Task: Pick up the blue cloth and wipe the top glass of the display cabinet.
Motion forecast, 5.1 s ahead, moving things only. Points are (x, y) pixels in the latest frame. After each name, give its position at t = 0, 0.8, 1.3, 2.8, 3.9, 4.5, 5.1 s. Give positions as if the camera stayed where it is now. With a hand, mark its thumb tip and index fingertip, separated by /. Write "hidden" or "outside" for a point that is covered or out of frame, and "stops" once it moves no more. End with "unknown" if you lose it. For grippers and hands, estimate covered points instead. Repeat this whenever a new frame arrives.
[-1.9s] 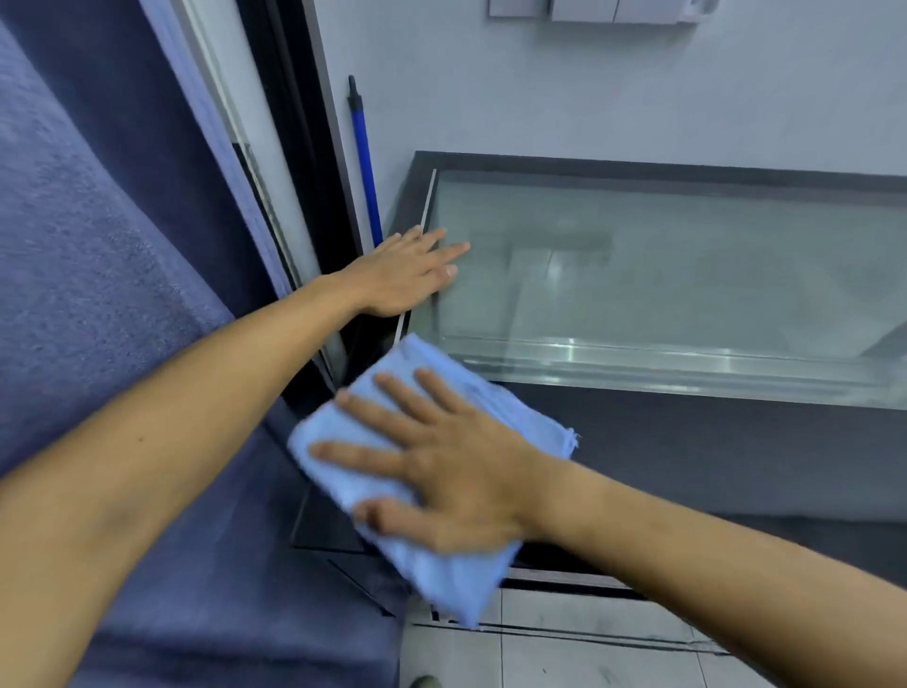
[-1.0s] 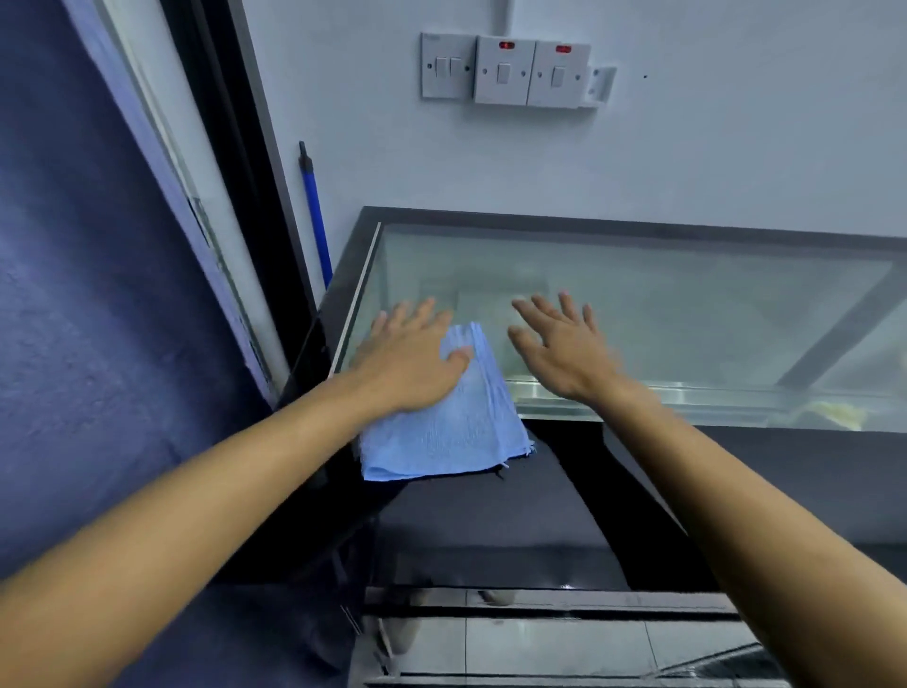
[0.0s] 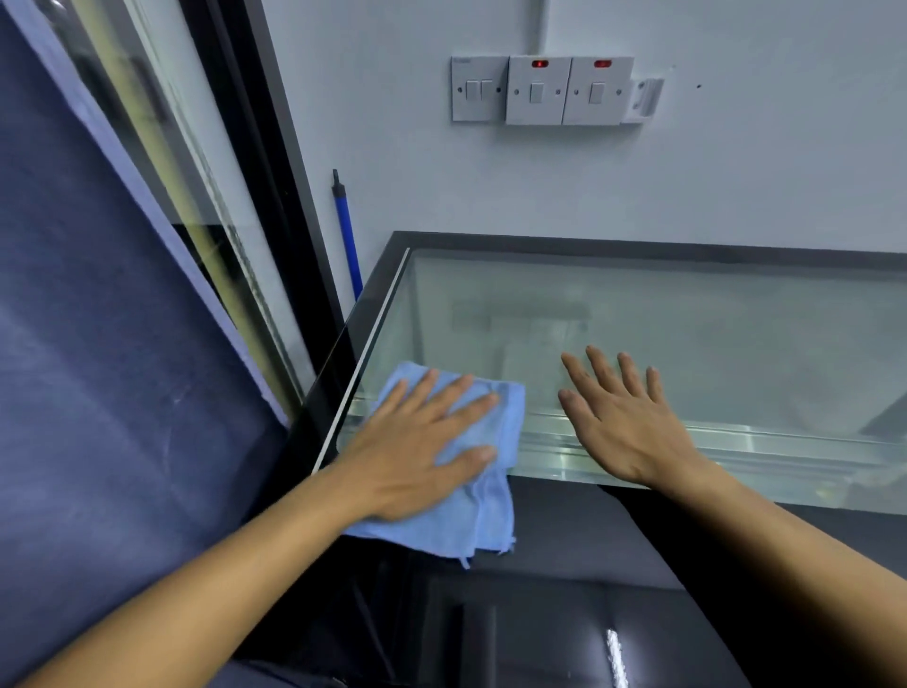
blue cloth: (437, 461) (443, 333) (476, 268) (491, 302) (566, 481) (599, 628) (662, 576)
left hand: (489, 452)/(494, 389) (475, 328)/(484, 292) (508, 261)/(497, 237) (521, 300)/(534, 273) (605, 498)/(621, 428) (665, 646)/(660, 528) (730, 581)/(682, 482)
right hand: (569, 393)/(570, 351) (529, 340)/(536, 310) (527, 340)/(534, 309) (647, 329)/(640, 297) (704, 342)/(695, 316) (763, 439)/(758, 394) outside

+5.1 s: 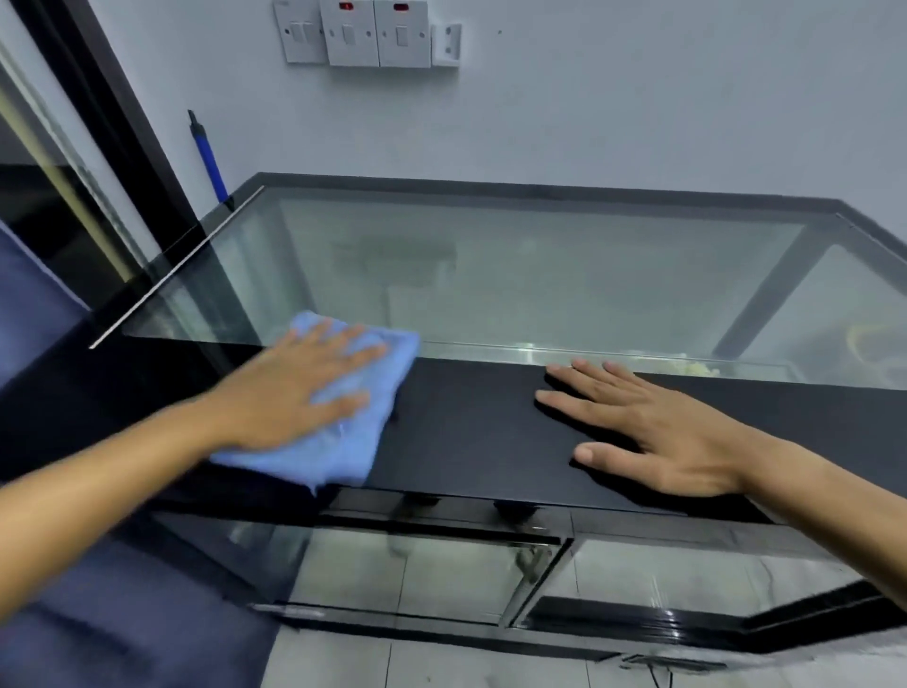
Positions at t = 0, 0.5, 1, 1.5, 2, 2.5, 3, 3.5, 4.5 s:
blue cloth: (329, 401) (491, 451) (509, 408) (461, 305) (430, 211) (459, 203) (457, 206) (496, 226) (672, 274)
left hand: (362, 396)/(381, 344) (514, 472)/(521, 403) (557, 409)/(539, 345) (500, 308)/(494, 268) (463, 213)/(451, 191) (487, 198)/(478, 180) (481, 198)/(471, 183) (528, 217)/(513, 202) (705, 282)/(702, 249)
right hand: (579, 443)/(541, 387) (684, 420)/(644, 384) (681, 424)/(633, 369) (544, 298)/(533, 263) (519, 287)/(504, 249) (530, 298)/(510, 257) (617, 285)/(605, 249) (623, 271)/(622, 239) (795, 291)/(772, 257)

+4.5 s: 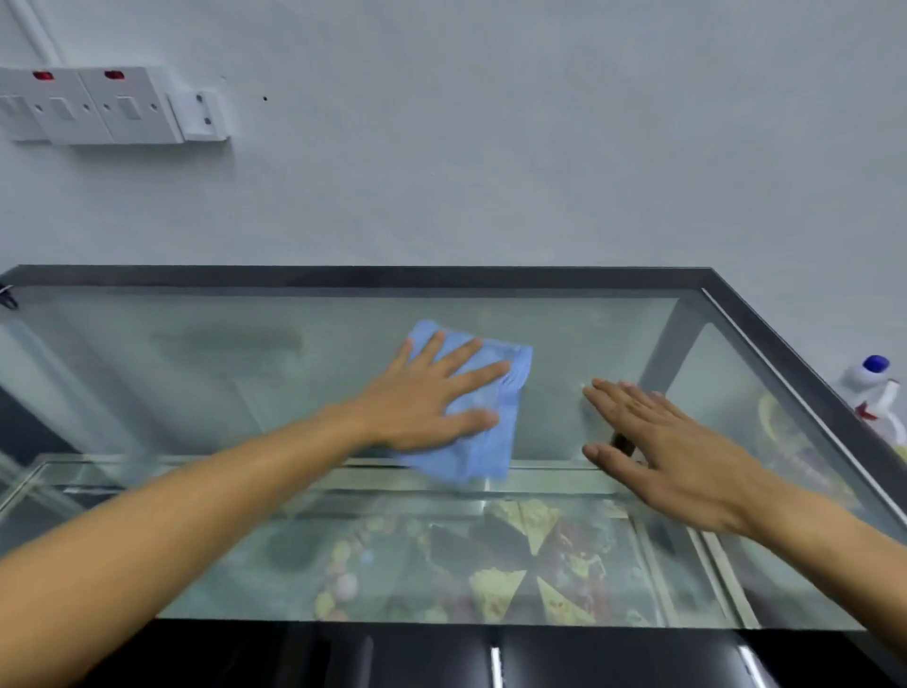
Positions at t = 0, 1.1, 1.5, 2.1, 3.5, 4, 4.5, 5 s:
blue cloth: (461, 403) (463, 499) (457, 525) (779, 562) (429, 303) (679, 344) (683, 295) (824, 453)
left hand: (493, 419)/(505, 364) (530, 526)/(509, 430) (532, 533)/(499, 447) (895, 582)/(800, 476) (479, 293)/(433, 273) (730, 362)/(710, 321) (736, 296)/(701, 269) outside/(875, 415)
right hand: (589, 443)/(583, 378) (621, 436)/(621, 386) (734, 526)/(723, 445) (860, 489)/(811, 438) (780, 481)/(741, 413) (827, 517)/(773, 443) (895, 562)/(840, 498) outside

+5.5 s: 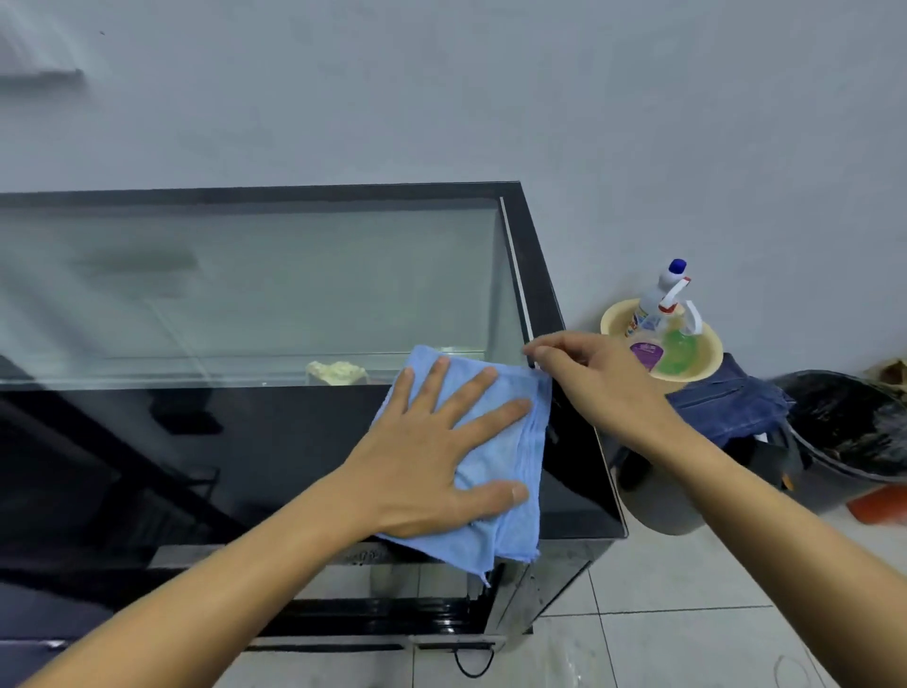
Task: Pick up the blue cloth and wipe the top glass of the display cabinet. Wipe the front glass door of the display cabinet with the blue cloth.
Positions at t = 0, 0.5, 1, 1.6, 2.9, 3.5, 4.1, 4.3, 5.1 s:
blue cloth: (462, 458) (455, 467) (459, 450) (339, 368) outside outside outside outside outside
left hand: (520, 486)/(528, 396) (401, 372)/(402, 362) (391, 345)/(392, 346) (245, 452)/(253, 425) outside outside outside outside outside
right hand: (541, 349)/(521, 356) (486, 393)/(493, 377) (499, 350)/(500, 360) (443, 428)/(408, 412) outside outside outside outside outside

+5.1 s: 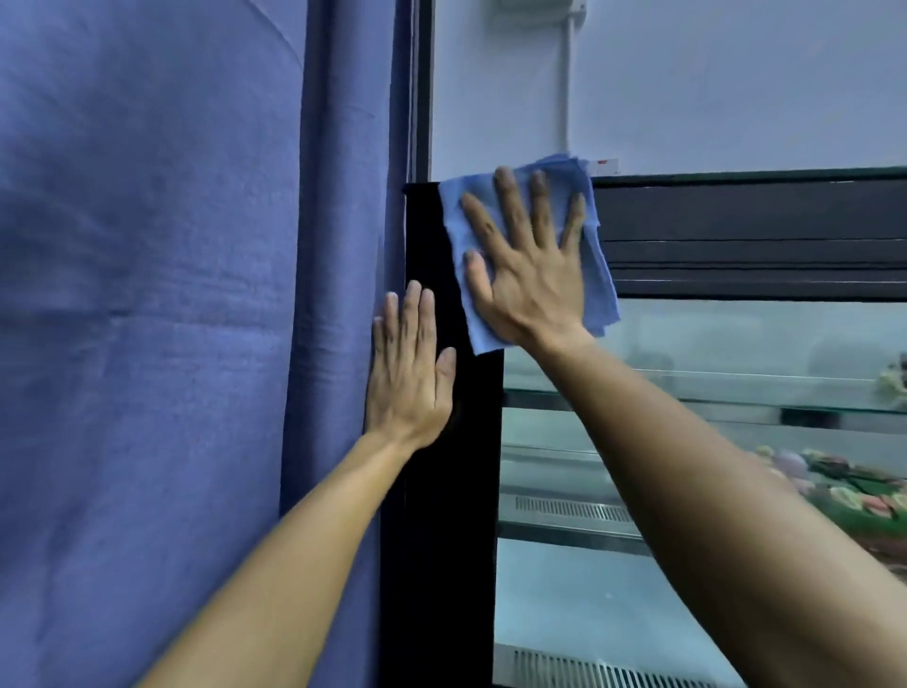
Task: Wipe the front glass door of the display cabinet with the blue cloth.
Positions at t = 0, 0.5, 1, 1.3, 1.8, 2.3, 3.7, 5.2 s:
blue cloth: (526, 252) (469, 299) (484, 260) (523, 273) (476, 524) (462, 628) (460, 565) (708, 297)
left hand: (442, 347)/(416, 296) (477, 492)/(466, 432) (477, 497)/(458, 434) (406, 349)/(382, 296) (489, 248)/(510, 192) (488, 252)/(510, 194) (499, 282)/(524, 229) (483, 274)/(483, 204)
right hand: (478, 252)/(481, 194) (428, 322)/(402, 277) (438, 271)/(426, 216) (476, 259)/(500, 206) (442, 541)/(412, 501) (434, 640)/(403, 592) (416, 566)/(413, 514) (669, 275)/(717, 223)

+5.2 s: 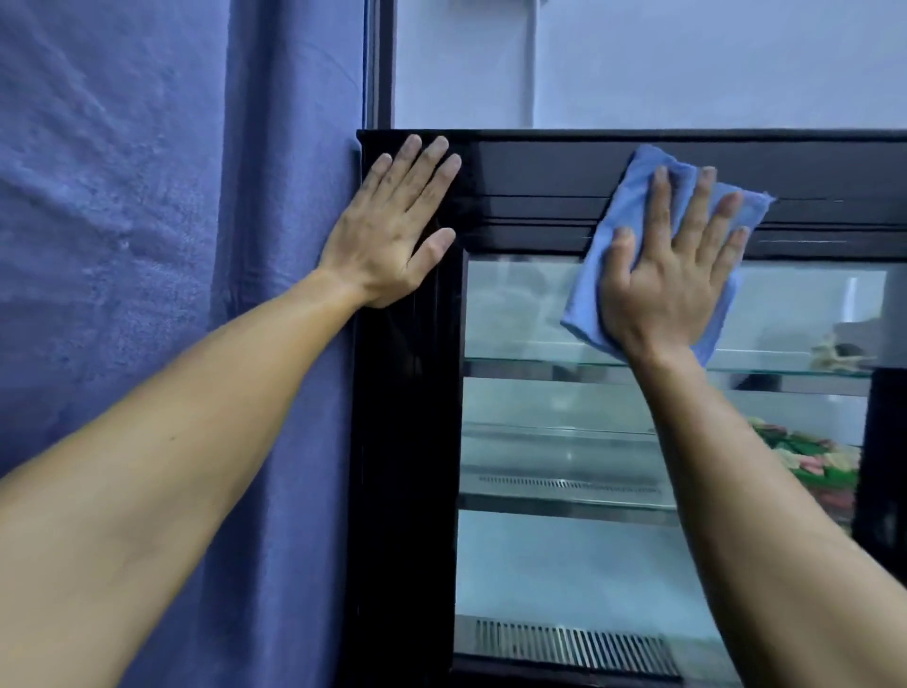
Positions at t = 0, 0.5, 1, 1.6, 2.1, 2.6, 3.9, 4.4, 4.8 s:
blue cloth: (666, 255) (661, 218) (708, 226) (630, 233) (770, 257) (882, 351) (578, 428) (573, 388) (504, 627)
left hand: (443, 228)/(443, 154) (437, 225)/(419, 149) (462, 219)/(418, 148) (467, 225)/(461, 160) (470, 226)/(466, 160) (479, 234)/(487, 170) (484, 253)/(494, 184) (500, 274)/(532, 228) (505, 282)/(531, 230)
right hand: (630, 232)/(676, 180) (618, 191)/(660, 133) (665, 206)/(693, 145) (577, 226)/(589, 165) (724, 218)/(783, 174) (824, 313)/(870, 274) (542, 432)/(541, 378) (530, 367)/(558, 321) (455, 615)/(469, 559)

